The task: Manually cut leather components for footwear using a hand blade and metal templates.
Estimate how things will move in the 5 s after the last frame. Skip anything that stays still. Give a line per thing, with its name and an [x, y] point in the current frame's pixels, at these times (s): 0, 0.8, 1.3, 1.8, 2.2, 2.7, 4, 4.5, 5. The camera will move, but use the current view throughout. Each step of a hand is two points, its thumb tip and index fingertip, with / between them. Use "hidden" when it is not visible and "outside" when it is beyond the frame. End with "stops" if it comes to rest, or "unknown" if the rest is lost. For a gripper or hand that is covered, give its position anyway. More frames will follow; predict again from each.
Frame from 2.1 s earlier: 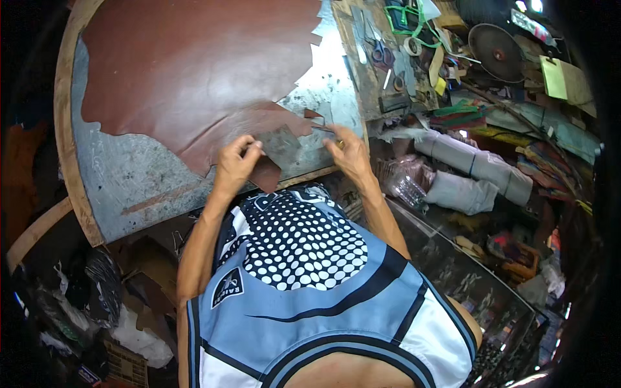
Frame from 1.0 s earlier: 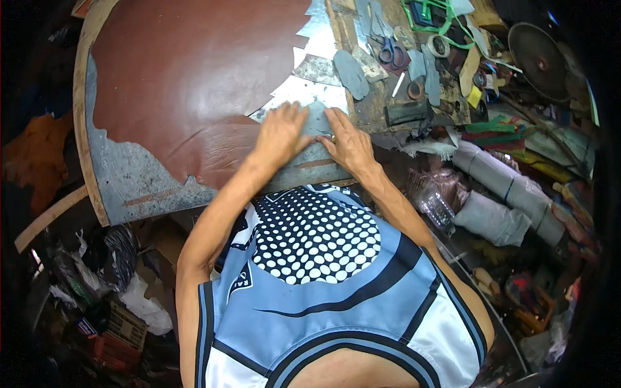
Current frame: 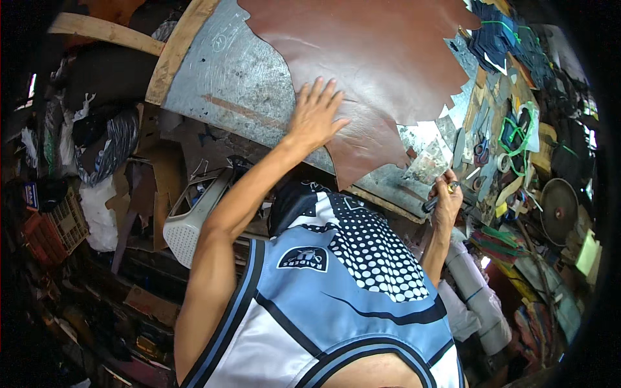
brown leather hide: [364, 68] [364, 68] [364, 68] [364, 68] [364, 68] [364, 68] [346, 30] [349, 42] [337, 66]
four-sided shiny metal template: [427, 161] [433, 155] [401, 128] [438, 142] [427, 158] [407, 144] [351, 113] stops
hand cutting blade: [432, 203] [431, 198] [433, 191] [436, 184] [425, 182] [412, 179] [396, 107] hidden hidden
left hand: [352, 125]/[343, 99] [317, 146]/[318, 128] [310, 131]/[304, 107] [355, 151]/[359, 123] [370, 135]/[374, 109] [312, 114]/[299, 89] [258, 97]/[247, 81] [251, 121]/[244, 104] [244, 141]/[240, 124]
right hand: [439, 177]/[441, 169] [444, 169]/[446, 163] [424, 128]/[418, 117] [443, 152]/[442, 149] [438, 174]/[438, 171] [421, 147]/[418, 143] [392, 107]/[386, 97] [449, 69]/[453, 66] [439, 89]/[447, 91]

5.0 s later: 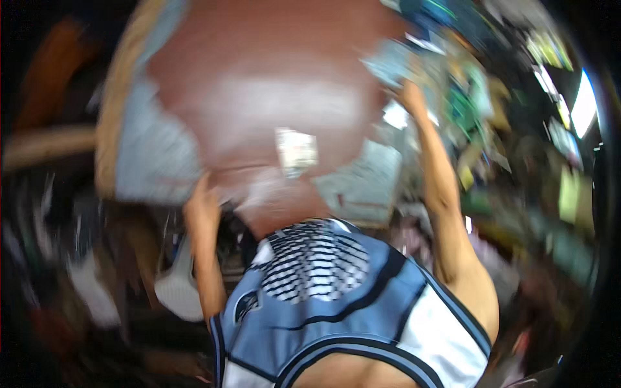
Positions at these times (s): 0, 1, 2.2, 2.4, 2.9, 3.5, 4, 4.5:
brown leather hide: [277, 92] [288, 53] stops
oval metal template with printed side: [415, 137] [427, 131] [420, 132] [418, 133] [417, 131] [422, 131] stops
small angular metal template: [389, 130] [389, 130] [389, 130] [389, 130] [389, 130] [385, 127] [409, 147] hidden
left hand: [210, 194]/[202, 179] [203, 99]/[189, 80] [202, 100]/[189, 80] unknown
right hand: [380, 85]/[388, 84] [427, 140]/[428, 133] [390, 141]/[400, 137] [391, 143]/[398, 144] [394, 143]/[400, 145] [376, 138]/[385, 117] [419, 149]/[417, 147] [434, 93]/[434, 95]

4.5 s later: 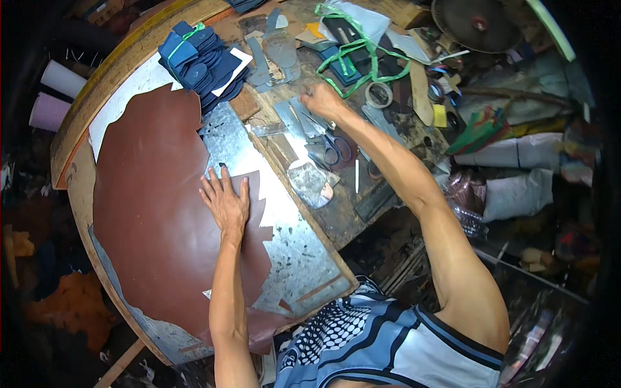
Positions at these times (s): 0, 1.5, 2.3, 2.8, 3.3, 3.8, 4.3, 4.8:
hand cutting blade: hidden [314, 55] hidden hidden hidden hidden [334, 81] [349, 90]
grey oval sole template: [281, 50] [283, 38] hidden hidden hidden [319, 93] stops
long curved metal template: [257, 60] [257, 60] [257, 60] [257, 60] [260, 58] [268, 64] [276, 51] [289, 42]
right hand: [300, 99]/[308, 96] [295, 39]/[299, 40] [273, 85]/[291, 65] [283, 73]/[296, 60] [294, 81]/[295, 71] [296, 86]/[304, 71] [306, 63]/[307, 63] [331, 67]/[329, 60]

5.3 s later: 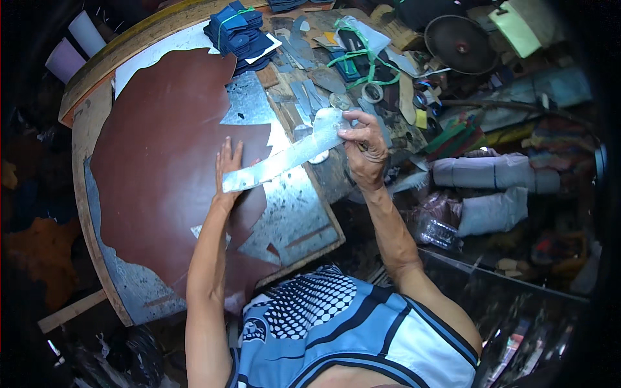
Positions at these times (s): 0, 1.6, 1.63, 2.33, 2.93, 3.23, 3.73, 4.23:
long curved metal template: [288, 157] [132, 261] [131, 261] [135, 262] [135, 261] [130, 265] [129, 262] [133, 258]
left hand: [253, 164]/[237, 145] [149, 254]/[131, 252] [148, 251]/[129, 249] [155, 249]/[133, 245] [153, 249]/[132, 245] [157, 250]/[136, 246] stops
right hand: [341, 137]/[341, 136] [178, 249]/[165, 233] [179, 249]/[166, 233] [179, 245]/[170, 234] [179, 249]/[168, 244] [182, 250]/[169, 246] stops

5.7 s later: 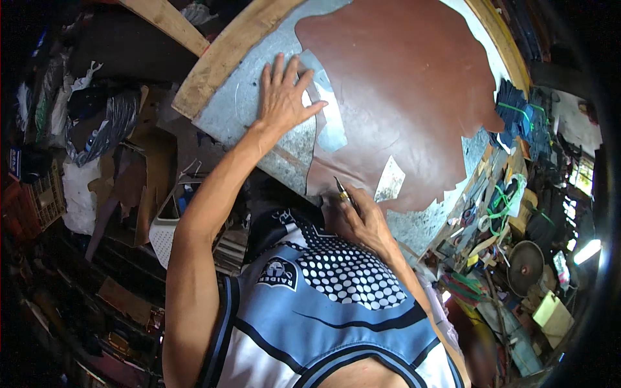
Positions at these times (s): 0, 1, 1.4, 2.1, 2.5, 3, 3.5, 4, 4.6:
hand cutting blade: [343, 193] [302, 61] [304, 63] [313, 67] [319, 80] [322, 95] [331, 126] [333, 134] [328, 136]
long curved metal template: [327, 100] [332, 132] [331, 135] [332, 136] [331, 136] [327, 85] [330, 98] [331, 104] [334, 104]
left hand: [324, 104]/[310, 72] [366, 34]/[325, 39] [370, 49]/[325, 42] [370, 59]/[329, 48] [331, 72]/[320, 63] [312, 95]/[320, 77] [311, 94]/[319, 77] [325, 113]/[320, 76] [328, 115]/[324, 78]
right hand: [346, 206]/[346, 187] [313, 75]/[309, 61] [316, 76]/[310, 61] [320, 79]/[315, 69] [323, 88]/[320, 76] [328, 107]/[327, 94] [337, 139]/[336, 124] [337, 147]/[339, 133] [325, 146]/[333, 135]

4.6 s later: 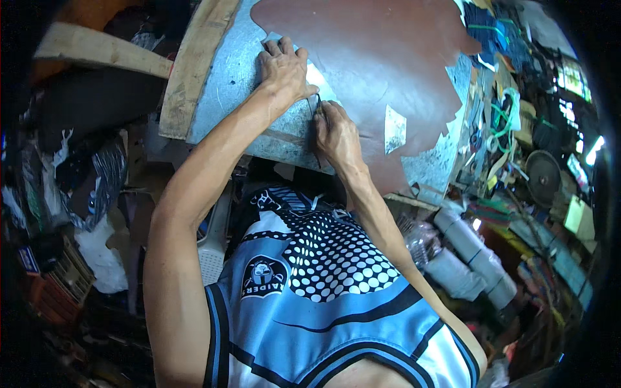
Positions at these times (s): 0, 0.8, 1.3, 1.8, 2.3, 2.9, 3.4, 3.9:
hand cutting blade: [319, 107] [314, 120] [322, 131] [322, 123] [328, 126] [333, 120] [340, 111] [349, 100]
left hand: [311, 87]/[295, 53] [311, 86]/[296, 49] [308, 84]/[294, 50] [313, 100]/[296, 63] [310, 105]/[294, 67] [309, 107]/[294, 66] stops
right hand: [320, 117]/[324, 104] [311, 131]/[319, 120] [323, 139]/[327, 114] [331, 134]/[329, 119] [343, 134]/[335, 122] [352, 121]/[338, 115] [355, 109]/[342, 106] [362, 98]/[348, 96]

